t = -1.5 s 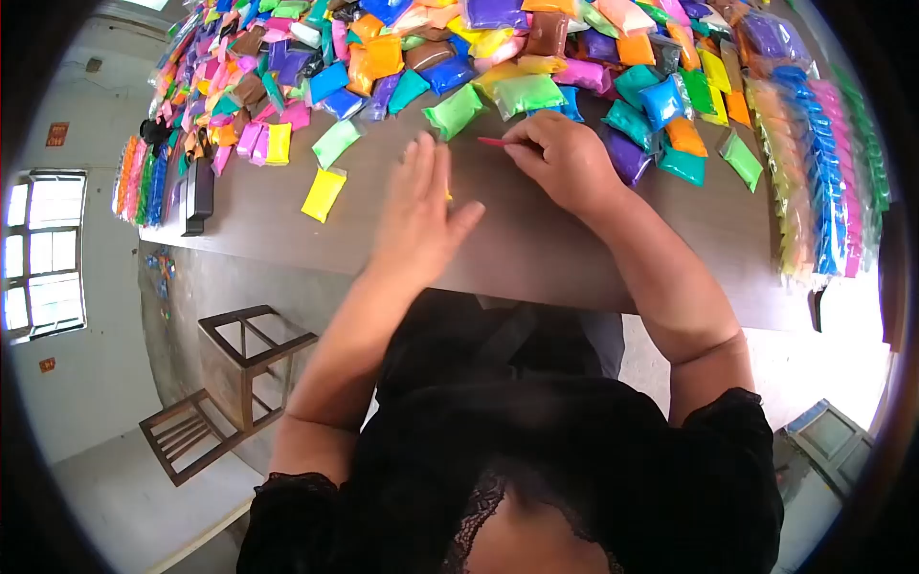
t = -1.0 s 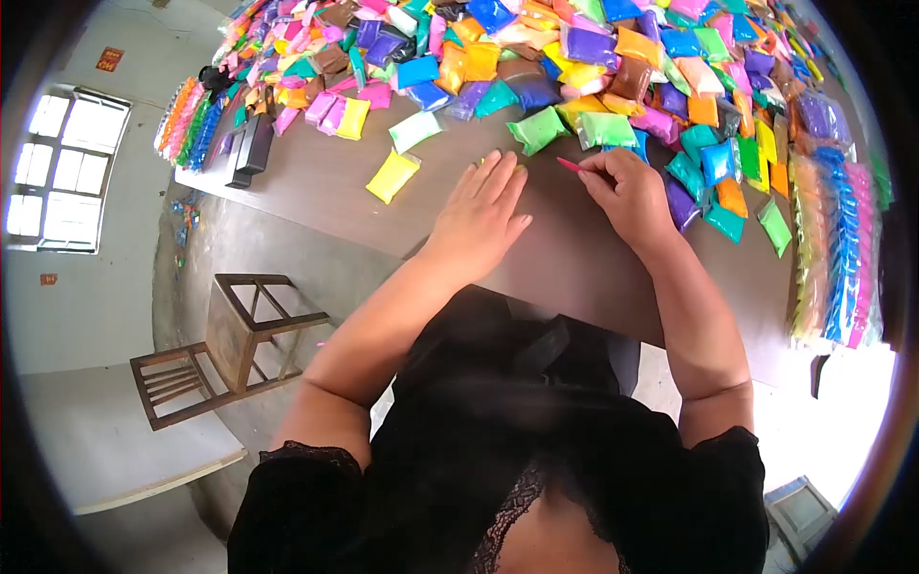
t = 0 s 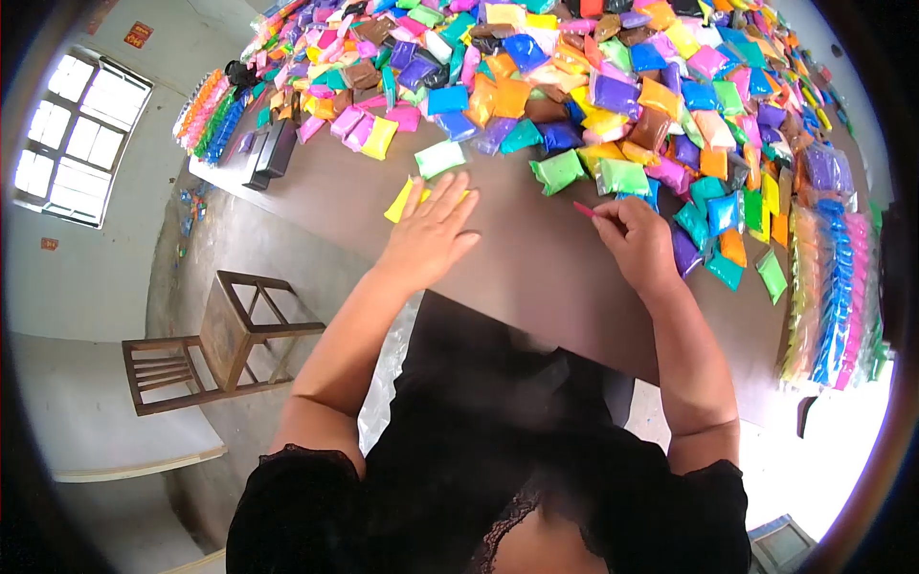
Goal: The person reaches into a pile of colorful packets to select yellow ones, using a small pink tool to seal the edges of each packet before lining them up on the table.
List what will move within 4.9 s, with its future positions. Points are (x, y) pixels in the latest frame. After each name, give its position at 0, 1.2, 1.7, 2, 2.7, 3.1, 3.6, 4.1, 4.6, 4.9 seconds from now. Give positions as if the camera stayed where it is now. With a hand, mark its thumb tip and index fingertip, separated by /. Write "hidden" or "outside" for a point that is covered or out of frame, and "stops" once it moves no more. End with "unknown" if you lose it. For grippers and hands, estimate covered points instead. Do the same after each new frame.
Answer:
small pink tool: (584, 210) (580, 211) (576, 213) (573, 221) hidden hidden (570, 225) (580, 208) (570, 226) (556, 240)
yellow packet: (449, 205) (424, 197) stops
yellow packet: (770, 194) (770, 194) (770, 194) (770, 194) (780, 181) (803, 192) (595, 84) (554, 261) stops
yellow packet: (762, 225) (762, 225) (762, 225) (762, 225) (783, 207) (795, 194) (605, 113) (568, 149) stops
left hand: (474, 242)/(475, 192) (499, 262)/(478, 195) (521, 274)/(511, 216) (561, 239)/(574, 196) (763, 225)/(779, 207) (799, 203)/(813, 185) (613, 103)/(602, 77) (542, 302)/(562, 261) (548, 287)/(557, 261) (550, 289)/(559, 262)
right hand: (599, 223)/(602, 213) (594, 225)/(597, 217) (591, 224)/(594, 217) (587, 234)/(586, 226) (581, 218)/(582, 193) (571, 224)/(569, 205) (585, 239)/(586, 230) (592, 220)/(595, 210) (584, 233)/(584, 227) (572, 245)/(572, 237)

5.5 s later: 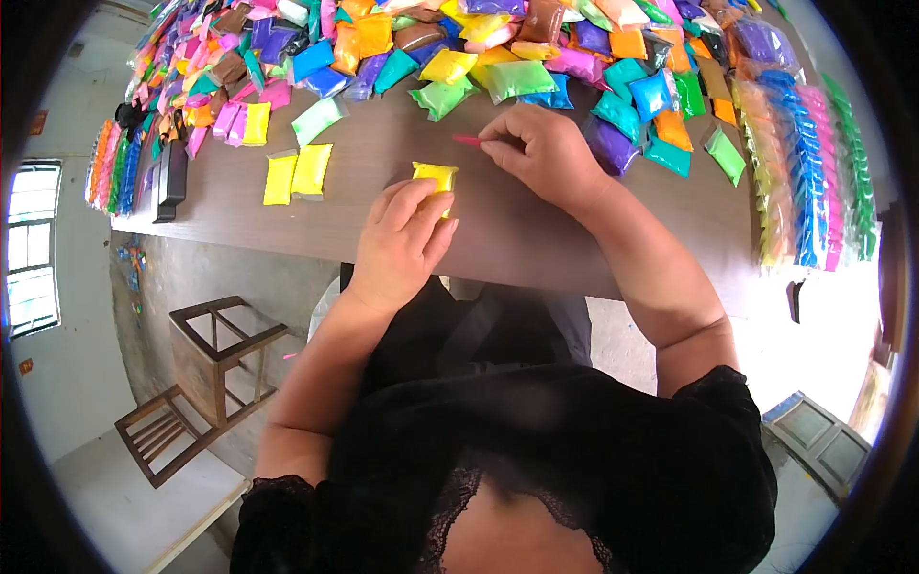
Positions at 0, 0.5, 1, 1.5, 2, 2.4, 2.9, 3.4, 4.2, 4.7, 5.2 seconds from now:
small pink tool: (468, 141) (454, 137) (466, 122) (473, 121) (458, 135) (422, 160) (416, 170) (474, 147) (422, 161) (416, 131) (430, 125)
yellow packet: (432, 188) (433, 186) (432, 193) (432, 193) (433, 190) (454, 188) (454, 190) (438, 171) (442, 169) (433, 170) (429, 185)
left hand: (444, 224)/(448, 199) (446, 220)/(445, 198) (169, 528)/(144, 536) (204, 499)/(151, 482) (401, 243)/(391, 215) (436, 229)/(431, 197) (439, 230)/(437, 199) (403, 172)/(398, 155) (421, 205)/(422, 181) (421, 209)/(426, 178) (438, 220)/(427, 177)
right hand: (489, 147)/(489, 139) (477, 144)/(476, 136) (478, 137)/(483, 127) (485, 131)/(490, 123) (468, 142)/(474, 135) (439, 155)/(439, 147) (428, 170)/(438, 163) (488, 161)/(493, 154) (436, 159)/(441, 159) (435, 131)/(436, 123) (450, 133)/(449, 122)

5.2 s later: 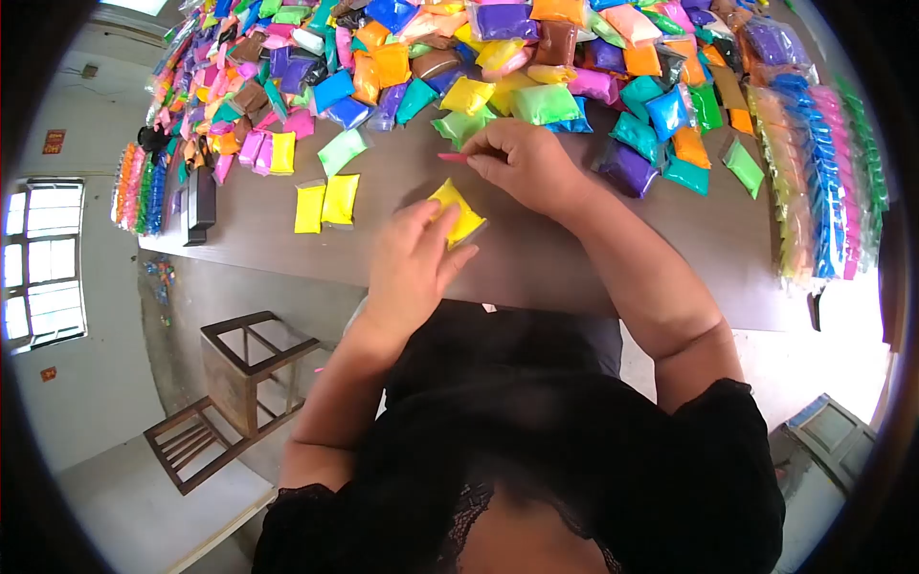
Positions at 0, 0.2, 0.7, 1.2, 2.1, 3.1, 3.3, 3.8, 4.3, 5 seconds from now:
small pink tool: (452, 156) (451, 187) hidden hidden (460, 154) (448, 170) (451, 165) (458, 155) (464, 145) (461, 151)
yellow packet: (455, 212) (448, 212) (451, 210) (446, 197) (448, 195) (452, 195) (448, 189) (450, 191) (459, 209) (448, 202)
left hand: (464, 249)/(452, 210) (465, 248)/(463, 222) (468, 251)/(465, 225) (454, 241)/(443, 204) (436, 229)/(434, 207) (437, 235)/(446, 222) (446, 244)/(453, 220) (454, 240)/(457, 222) (436, 214)/(451, 186) (452, 247)/(447, 214)
right hand: (472, 164)/(471, 153) (473, 186)/(470, 176) (467, 182)/(474, 179) (463, 191)/(461, 184) (477, 165)/(476, 158) (474, 174)/(472, 168) (476, 169)/(472, 161) (466, 173)/(464, 167) (482, 153)/(480, 144) (482, 158)/(479, 147)

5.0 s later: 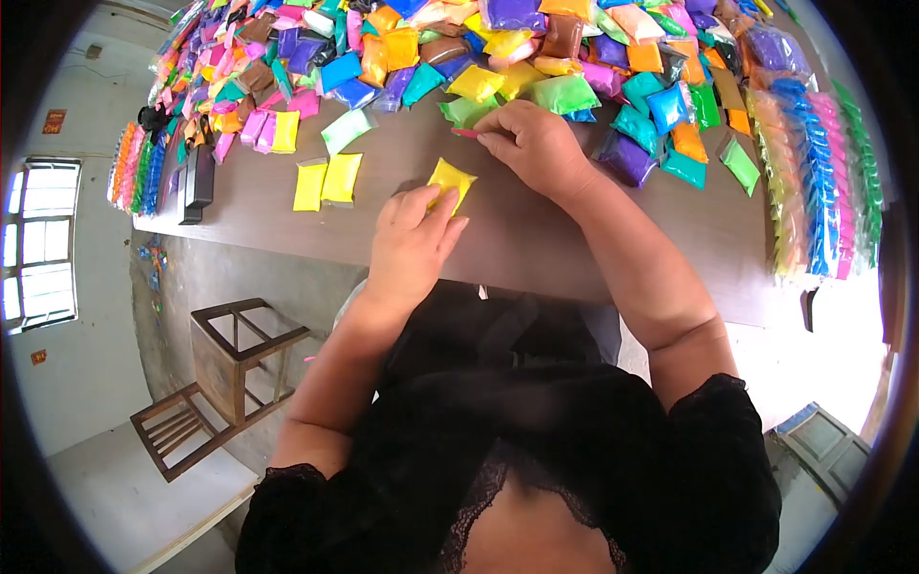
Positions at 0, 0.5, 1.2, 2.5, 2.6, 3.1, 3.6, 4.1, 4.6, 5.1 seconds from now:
small pink tool: (465, 133) (465, 132) (469, 130) (465, 147) (453, 162) (453, 138) (469, 126) (475, 157) (466, 180) (471, 146)
yellow packet: (448, 187) (454, 191) (451, 189) (440, 168) (439, 168) (439, 168) (457, 199) stops
left hand: (452, 227)/(449, 194) (483, 226)/(449, 154) (460, 218)/(439, 163) (450, 209)/(451, 177) (453, 208)/(454, 174) (452, 209)/(453, 175) (462, 214)/(438, 164) (469, 228)/(463, 192) stops
right hand: (486, 141)/(483, 130) (485, 138)/(484, 126) (490, 137)/(487, 126) (485, 150)/(486, 142) (474, 164)/(472, 158) (477, 143)/(479, 135) (489, 135)/(488, 127) (492, 160)/(497, 154) (487, 183)/(489, 179) (493, 154)/(495, 147)

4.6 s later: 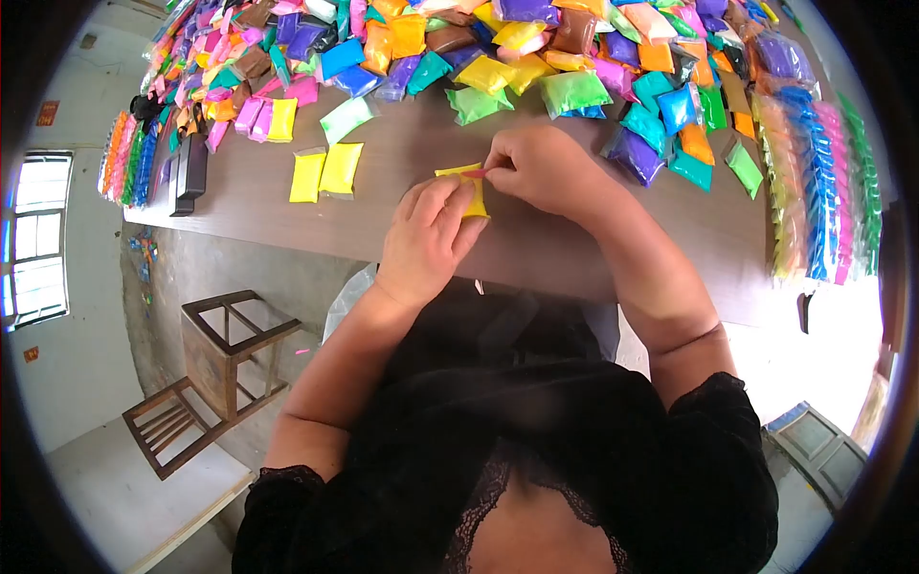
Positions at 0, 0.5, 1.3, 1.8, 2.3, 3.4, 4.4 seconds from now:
small pink tool: (472, 174) (478, 138) (477, 130) (482, 136) (479, 125) stops
yellow packet: (461, 192) (463, 194) (462, 180) (463, 178) (460, 177) (431, 161) (452, 165)
left hand: (476, 224)/(469, 187) (478, 228)/(470, 186) (461, 212)/(449, 173) (472, 216)/(469, 180) (466, 201)/(456, 163) (381, 171)/(396, 141) (457, 200)/(452, 164)
right hand: (495, 177)/(496, 173) (501, 148)/(503, 140) (496, 139)/(497, 134) (501, 141)/(503, 135) (498, 135)/(500, 127) stops

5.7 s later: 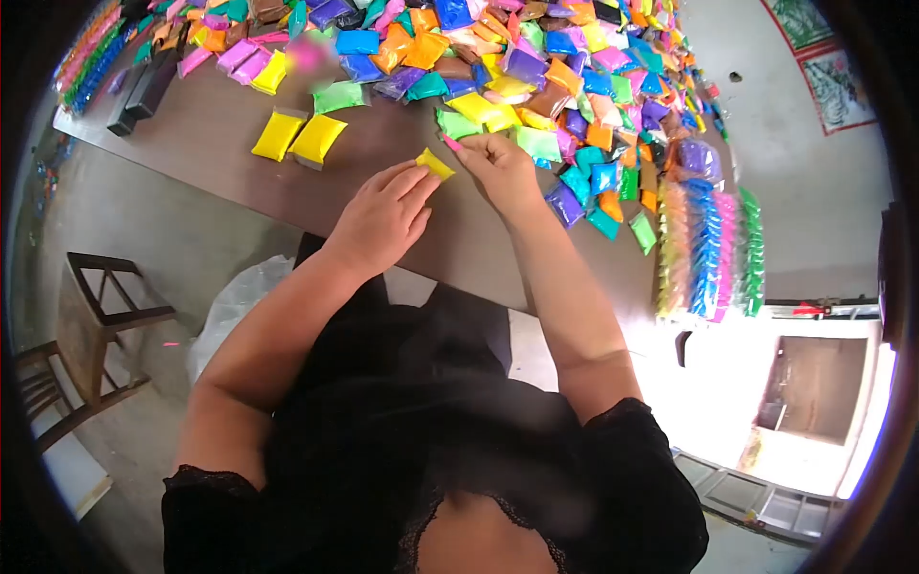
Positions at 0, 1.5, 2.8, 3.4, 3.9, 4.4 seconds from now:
small pink tool: (454, 145) (487, 151) (481, 154) (493, 153) (454, 175) (718, 513)
yellow packet: (428, 172) (441, 189) (444, 181) (432, 191) stops
left hand: (423, 212)/(434, 184) (420, 217)/(431, 195) (445, 221)/(454, 193) (423, 229)/(438, 215) (429, 227)/(442, 197) (428, 226)/(444, 198)
right hand: (459, 158)/(461, 155) (488, 163)/(490, 162) (484, 166)/(486, 163) (494, 167)/(496, 163) (467, 180)/(470, 174) unknown

